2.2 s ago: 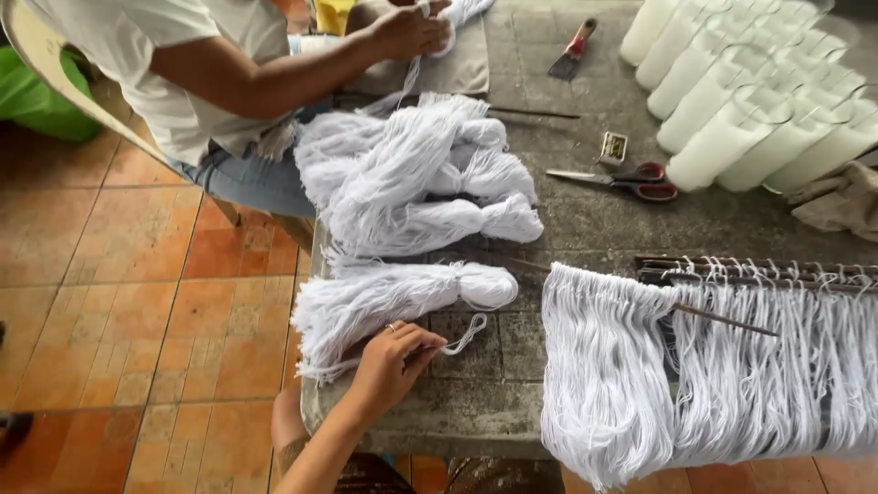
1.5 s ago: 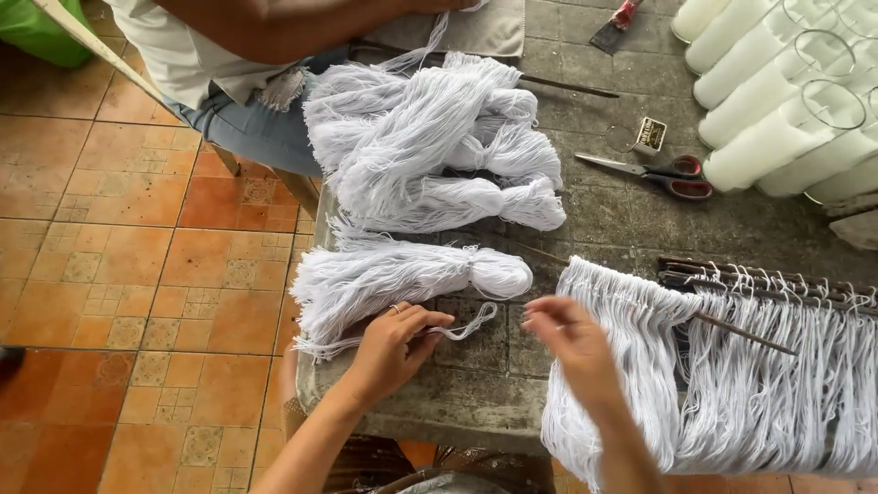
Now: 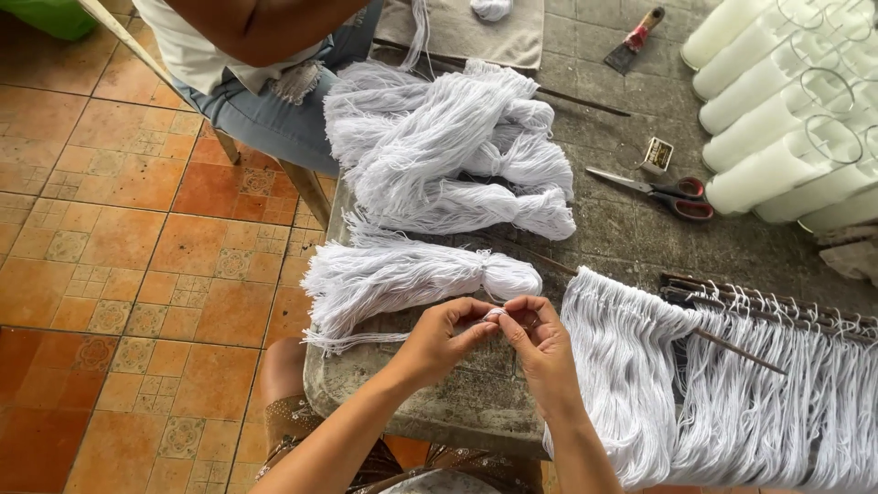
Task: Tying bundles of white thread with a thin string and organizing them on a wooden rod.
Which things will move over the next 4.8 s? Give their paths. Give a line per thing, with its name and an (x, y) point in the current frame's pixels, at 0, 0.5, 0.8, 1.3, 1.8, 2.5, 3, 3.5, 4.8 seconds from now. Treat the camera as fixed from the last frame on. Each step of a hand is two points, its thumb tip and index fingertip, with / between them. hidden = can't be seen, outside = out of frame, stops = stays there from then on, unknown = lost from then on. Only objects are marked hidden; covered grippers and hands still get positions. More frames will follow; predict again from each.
tied bundle of white thread: (414, 277) (414, 277) (414, 277) (414, 277) (414, 272) (377, 306) (373, 306) (369, 305) (379, 290)
small bunch of white thread strands: (494, 316) (491, 316) (484, 320) (540, 331) (674, 385) (509, 330) (512, 332) (535, 337) (541, 358)
left hand: (498, 326)/(501, 310) (493, 321)/(494, 317) (471, 332)/(477, 322) (449, 337)/(463, 323) (447, 299)/(451, 246) (446, 316)/(455, 279) (449, 314)/(456, 280) (446, 312)/(453, 277) (485, 363)/(505, 309)
right hand: (502, 321)/(505, 311) (492, 325)/(499, 308) (495, 325)/(494, 323) (632, 326)/(612, 325) (704, 371)/(711, 412) (471, 340)/(480, 330) (477, 337)/(479, 334) (497, 345)/(500, 342) (503, 377)/(499, 369)

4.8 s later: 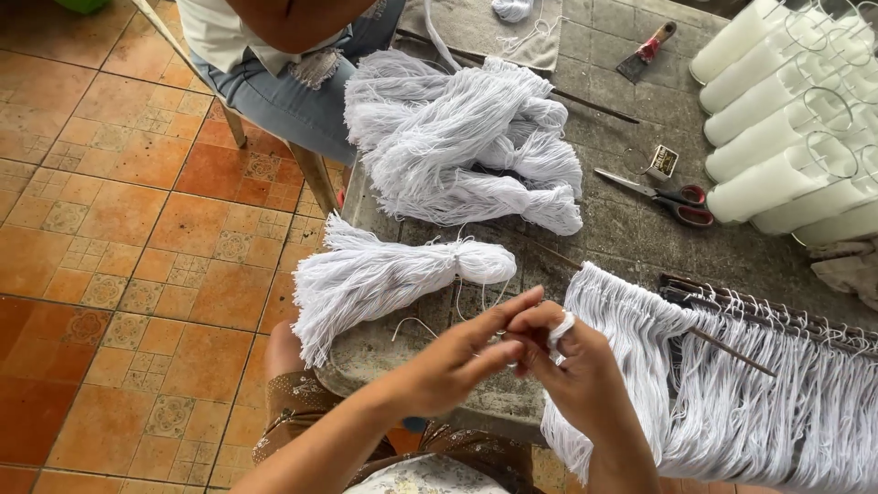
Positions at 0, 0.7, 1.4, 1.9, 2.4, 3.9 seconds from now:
small bunch of white thread strands: (560, 332) (583, 337) (510, 330) (512, 331) (523, 322) (516, 332)
left hand: (508, 333)/(527, 285) (414, 318)/(425, 306) (440, 329)/(431, 322) (439, 344)/(427, 335) (464, 318)/(457, 318) (481, 322)/(483, 325)
right hand: (521, 350)/(518, 342) (597, 331)/(602, 341) (454, 338)/(461, 329) (455, 340)/(462, 329) (501, 338)/(496, 316) (478, 341)/(476, 344)

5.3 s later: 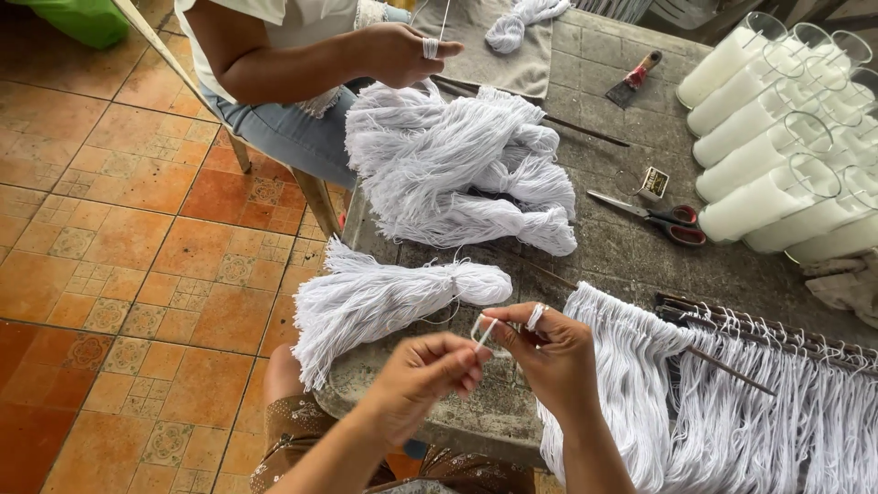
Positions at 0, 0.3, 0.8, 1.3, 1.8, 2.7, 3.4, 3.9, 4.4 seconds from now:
small bunch of white thread strands: (502, 327) (503, 360) (513, 341) (495, 348) (488, 351) (482, 354) (480, 355) (479, 348) (504, 327)
left hand: (478, 360)/(485, 360) (486, 347)/(487, 343) (499, 356)/(493, 356) (497, 329)/(484, 327) (491, 330)/(490, 323) (465, 312)/(468, 322) (471, 332)/(467, 337) (472, 339)/(467, 329) (494, 341)/(490, 322)
right hand: (484, 335)/(484, 320) (497, 354)/(492, 347) (507, 333)/(505, 330) (500, 344)/(500, 343) (505, 331)/(498, 335) (493, 337)/(490, 337) (500, 340)/(489, 338) (478, 345)/(478, 342) (534, 313)/(480, 283)

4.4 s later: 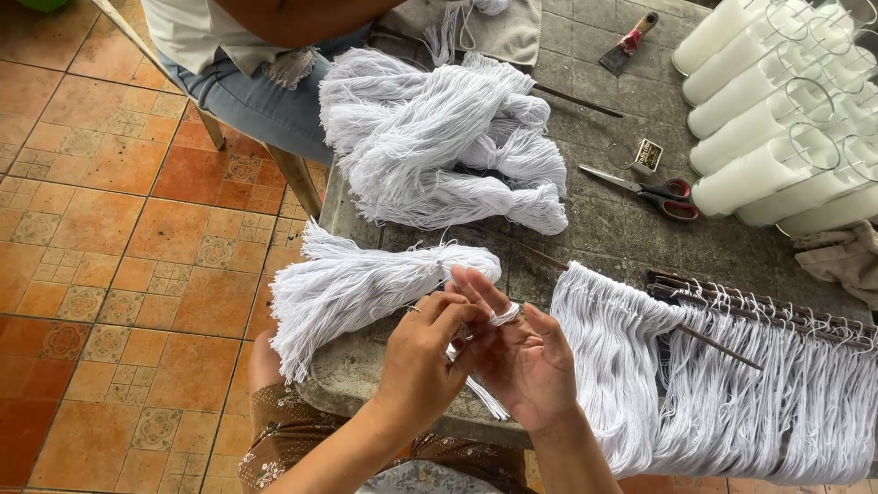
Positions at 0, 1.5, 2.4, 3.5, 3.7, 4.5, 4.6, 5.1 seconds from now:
small bunch of white thread strands: (497, 321) (518, 278) (520, 279) (571, 451) (557, 335) (497, 329) stops
left hand: (487, 335)/(482, 314) (470, 272)/(478, 269) (464, 268)/(461, 272) (462, 271)/(465, 258) (491, 306)/(517, 289) (393, 348)/(393, 338) (395, 356)/(390, 348) (394, 358)/(381, 354)
right hand: (529, 308)/(470, 275) (490, 278)/(495, 278) (483, 282)/(493, 276) (575, 474)/(595, 485) (534, 351)/(537, 348) (469, 342)/(479, 331) (432, 357)/(441, 338) (436, 358)/(443, 357)

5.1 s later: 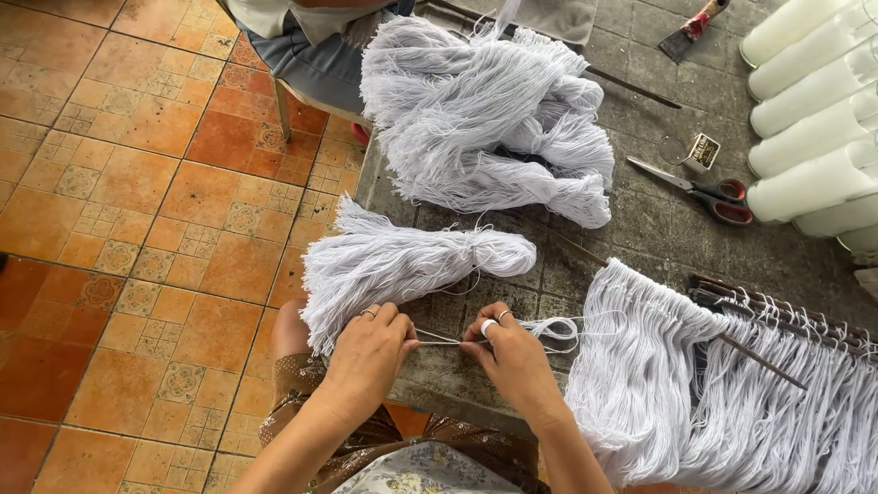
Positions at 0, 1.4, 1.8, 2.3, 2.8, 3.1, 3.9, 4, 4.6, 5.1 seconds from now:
small bunch of white thread strands: (531, 328) (534, 329) (536, 328) (543, 341) (536, 340) (537, 338) (569, 333) (594, 338) (541, 328) (540, 366)
left hand: (418, 341)/(406, 336) (402, 335)/(394, 316) (417, 327)/(408, 324) (489, 334)/(480, 320) (495, 329)/(492, 331) (487, 319)/(493, 317) (486, 339)/(495, 338) (451, 322)/(463, 329) (485, 334)/(481, 323) (521, 355)/(522, 347)
right hand: (463, 345)/(470, 345) (467, 352)/(475, 348) (455, 357)/(464, 329) (489, 342)/(495, 325) (488, 346)/(485, 334) (488, 343)/(485, 338) (593, 297)/(601, 301) (636, 295)/(645, 301) (506, 339)/(504, 319) (530, 365)/(524, 346)

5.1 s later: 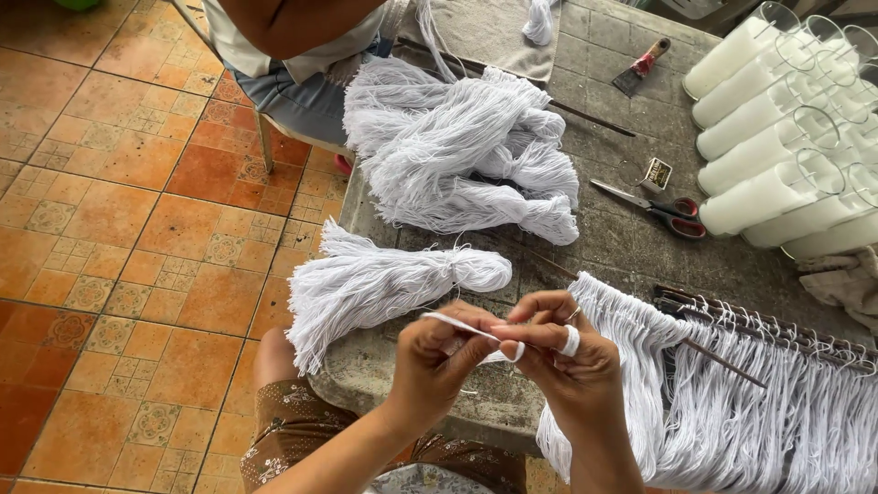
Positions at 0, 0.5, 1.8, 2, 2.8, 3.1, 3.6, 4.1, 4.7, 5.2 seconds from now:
small bunch of white thread strands: (514, 350) (525, 348) (484, 360) (482, 361) (487, 358) (485, 358) (518, 320) (544, 326) (528, 271) (533, 288)
left hand: (498, 342)/(499, 334) (510, 344)/(507, 320) (482, 305)/(482, 314) (479, 301)/(480, 313) (492, 323)/(488, 318) (490, 320)/(488, 313) (508, 325)/(500, 317) (490, 348)/(491, 365) (482, 279)/(486, 276) (466, 272)/(475, 266)
right hand: (505, 349)/(500, 331) (519, 324)/(522, 319) (512, 328)/(505, 331) (507, 332)/(503, 330) (493, 334)/(492, 319) (504, 339)/(507, 341) (570, 296)/(518, 275) (632, 294)/(598, 281) (502, 274)/(507, 264) (506, 281)/(506, 282)

